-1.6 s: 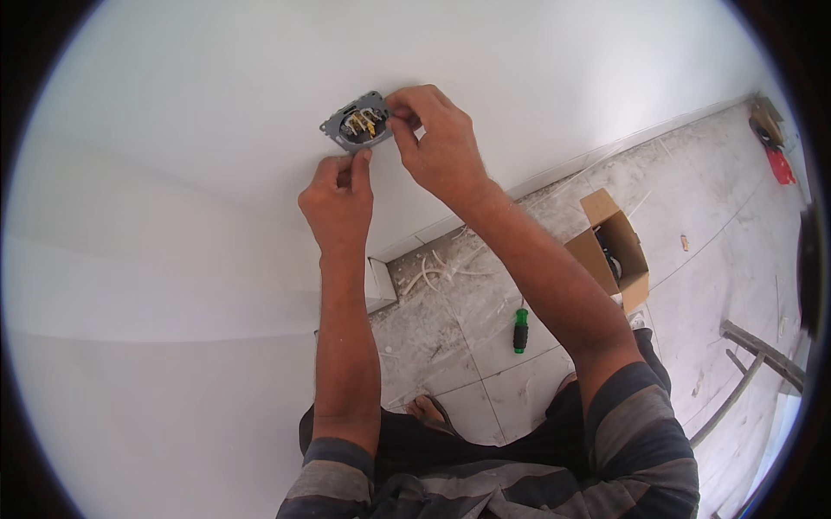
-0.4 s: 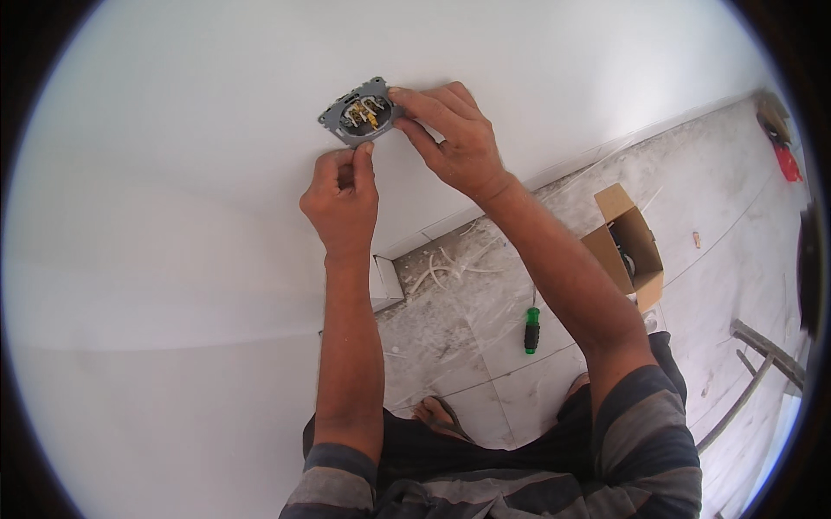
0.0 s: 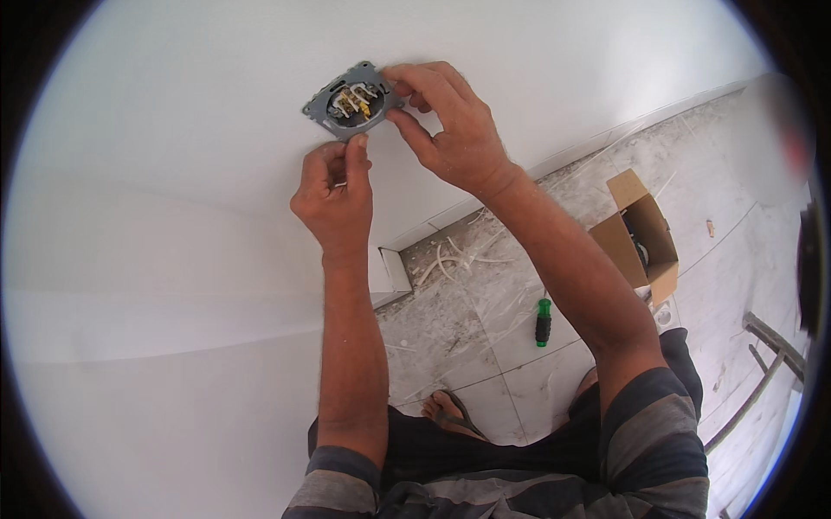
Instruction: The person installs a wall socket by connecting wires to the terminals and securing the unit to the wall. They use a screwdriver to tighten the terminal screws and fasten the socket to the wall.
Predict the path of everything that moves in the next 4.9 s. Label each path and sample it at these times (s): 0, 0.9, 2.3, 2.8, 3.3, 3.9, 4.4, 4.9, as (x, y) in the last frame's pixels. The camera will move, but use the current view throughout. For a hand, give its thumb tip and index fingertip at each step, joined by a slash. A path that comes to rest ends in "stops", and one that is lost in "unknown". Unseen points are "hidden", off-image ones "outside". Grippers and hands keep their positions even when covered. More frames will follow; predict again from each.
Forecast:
grey metal wall socket: (352, 101) (353, 113) (362, 112) (361, 113) (365, 111) (377, 121) (368, 104) (401, 95)
left hand: (358, 140)/(348, 150) (371, 141)/(321, 133) (362, 135)/(321, 133) (353, 137)/(326, 137) (368, 139)/(337, 132) (377, 146)/(357, 143) (387, 119)/(385, 99) (395, 112)/(390, 86)
right hand: (395, 114)/(386, 74) (399, 109)/(397, 92) (394, 112)/(394, 93) (396, 105)/(394, 91) (393, 100)/(396, 85) (415, 120)/(412, 109) (404, 92)/(406, 79) (425, 92)/(425, 80)

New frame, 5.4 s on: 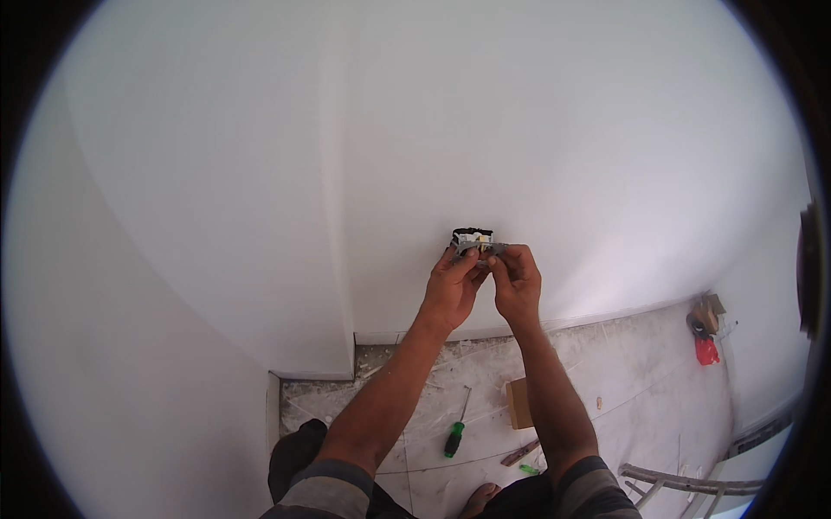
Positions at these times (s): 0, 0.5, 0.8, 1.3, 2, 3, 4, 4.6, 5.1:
grey metal wall socket: (476, 247) (473, 249) (474, 252) (460, 250) (461, 249) (458, 240) stops
left hand: (473, 250)/(474, 240) (473, 258)/(473, 240) (469, 261)/(470, 248) (445, 264)/(443, 250) (445, 263)/(445, 240) (439, 251)/(431, 248) (436, 252)/(451, 221) (437, 253)/(450, 223) (443, 254)/(456, 224)
right hand: (492, 258)/(494, 250) (491, 263)/(493, 253) (491, 263)/(494, 251) (479, 259)/(479, 248) (479, 257)/(479, 247) (480, 247)/(484, 245) stops

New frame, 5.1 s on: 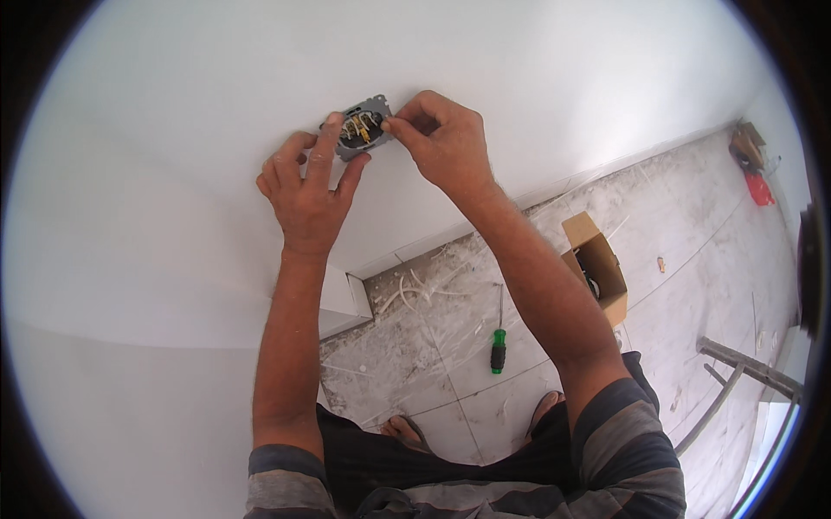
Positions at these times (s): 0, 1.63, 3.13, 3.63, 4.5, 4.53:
small metal screw: hidden hidden (480, 206) (376, 154) stops
right hand: (392, 123)/(405, 123) (591, 359)/(592, 356) (499, 214)/(499, 205) (390, 158)/(391, 148) stops

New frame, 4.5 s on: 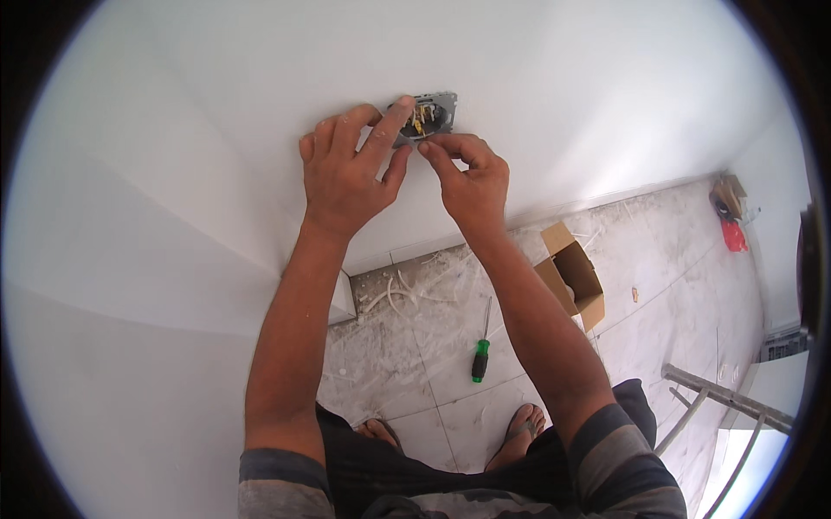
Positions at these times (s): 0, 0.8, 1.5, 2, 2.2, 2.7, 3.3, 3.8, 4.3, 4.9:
grey metal wall socket: (423, 118) (429, 112) (397, 105) (407, 116) (414, 115) (415, 115) stops
thin translucent green screwdriver: (575, 374) (575, 374) (575, 374) (570, 328) (565, 303) (540, 202) (455, 197) (453, 192) (442, 186) (443, 190)
left hand: (400, 146)/(409, 105) (398, 140)/(405, 99) (363, 126)/(376, 97) (386, 142)/(387, 99) (390, 143)/(391, 100) (394, 141)/(400, 100) stops
right hand: (427, 148)/(430, 142) (420, 144)/(426, 146) (611, 287)/(617, 295) (551, 387)/(553, 387) (569, 390)/(569, 387) (551, 220)/(554, 220) (454, 210)/(458, 189) (452, 205)/(456, 183) (448, 194)/(449, 189) (442, 194)/(453, 193)

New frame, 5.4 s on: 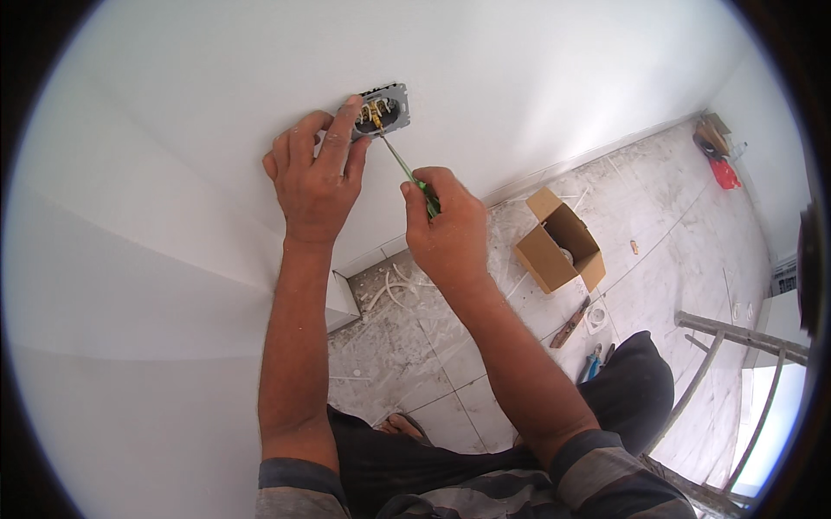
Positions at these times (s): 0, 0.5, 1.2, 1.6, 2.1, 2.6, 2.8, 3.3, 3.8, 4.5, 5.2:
grey metal wall socket: (379, 112) (377, 112) (376, 111) (375, 111) (377, 111) (379, 110) (375, 110) (374, 111) (373, 111) (368, 113) (355, 114)
thin translucent green screwdriver: (417, 183) (417, 181) (407, 178) (403, 175) (407, 178) (410, 177) (401, 175) (401, 171) (399, 176) (703, 192) (640, 290)
black and green pliers: (609, 354) (609, 354) (609, 354) (609, 354) (609, 354) (609, 354) hidden hidden hidden hidden (595, 371)
left hand: (362, 141)/(357, 102) (359, 143)/(356, 102) (358, 144)/(355, 102) (357, 144)/(354, 103) (358, 143)/(356, 101) (358, 143)/(357, 101) (356, 143)/(355, 102) (354, 144)/(356, 103) (355, 144)/(355, 101) (353, 142)/(365, 116) (410, 267)/(424, 255)
right hand: (409, 186)/(418, 177) (410, 187)/(418, 174) (408, 181)/(411, 174) (403, 181)/(402, 179) (409, 176)/(410, 177) (411, 177)/(415, 167) (406, 174)/(409, 173) (402, 170)/(406, 168) (408, 165)/(405, 168) (689, 161)/(680, 153) (592, 363)/(602, 366)

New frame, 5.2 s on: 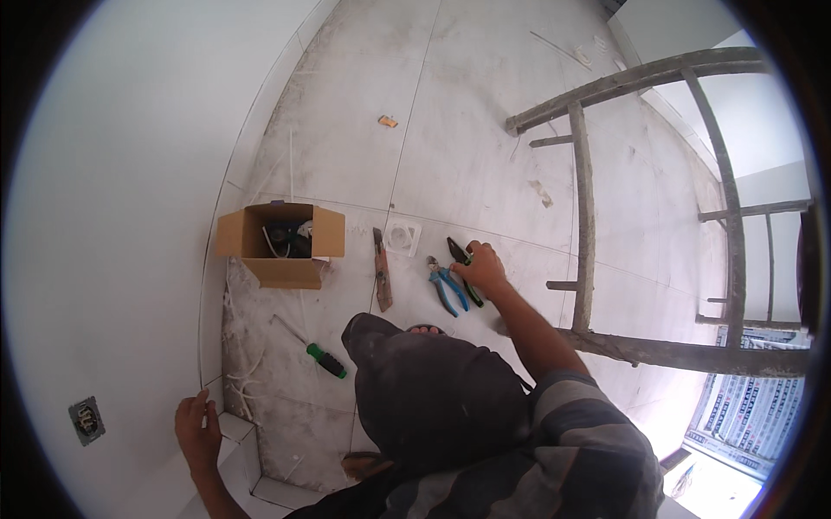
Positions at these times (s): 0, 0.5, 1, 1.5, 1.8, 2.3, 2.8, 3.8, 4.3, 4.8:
thin translucent green screwdriver: (378, 196) (428, 205) (327, 191) (394, 134) (399, 148) (388, 130) (427, 218) (387, 286) (457, 296) (367, 329)
open cardboard box: (283, 243) (283, 243) (291, 243) (326, 143) (344, 140) (335, 125) (328, 149) stops
black and green pliers: (464, 270) (461, 265) (458, 258) (454, 249) stops
rusty utility knife: (382, 270) (382, 270) (382, 270) (382, 270) (382, 270) (382, 270) (382, 270) (366, 280) stops
white square socket faceplate: (403, 236) (403, 236) (403, 236) (403, 236) (403, 236) (403, 236) (403, 236) (392, 260) stops
long white cable piece: (312, 277) (312, 277) (312, 277) (312, 277) (312, 277) (296, 293) (285, 306) (277, 268) stops
left hand: (209, 407)/(204, 394) (226, 398)/(220, 383) (227, 410)/(221, 395) (277, 404)/(268, 388) (322, 390)/(293, 369) (255, 371)/(250, 369) (241, 373)/(231, 367) (252, 394)/(244, 385) (255, 387)/(247, 379) (221, 355)/(217, 344)
right hand: (452, 268)/(468, 255) (410, 213)/(421, 205) (323, 203)/(337, 196) (378, 143)/(380, 148) (385, 144)/(388, 147) (370, 133)/(373, 136) (413, 237)/(428, 227) (384, 289)/(383, 254) (460, 299)/(460, 298) (414, 267)/(419, 261)

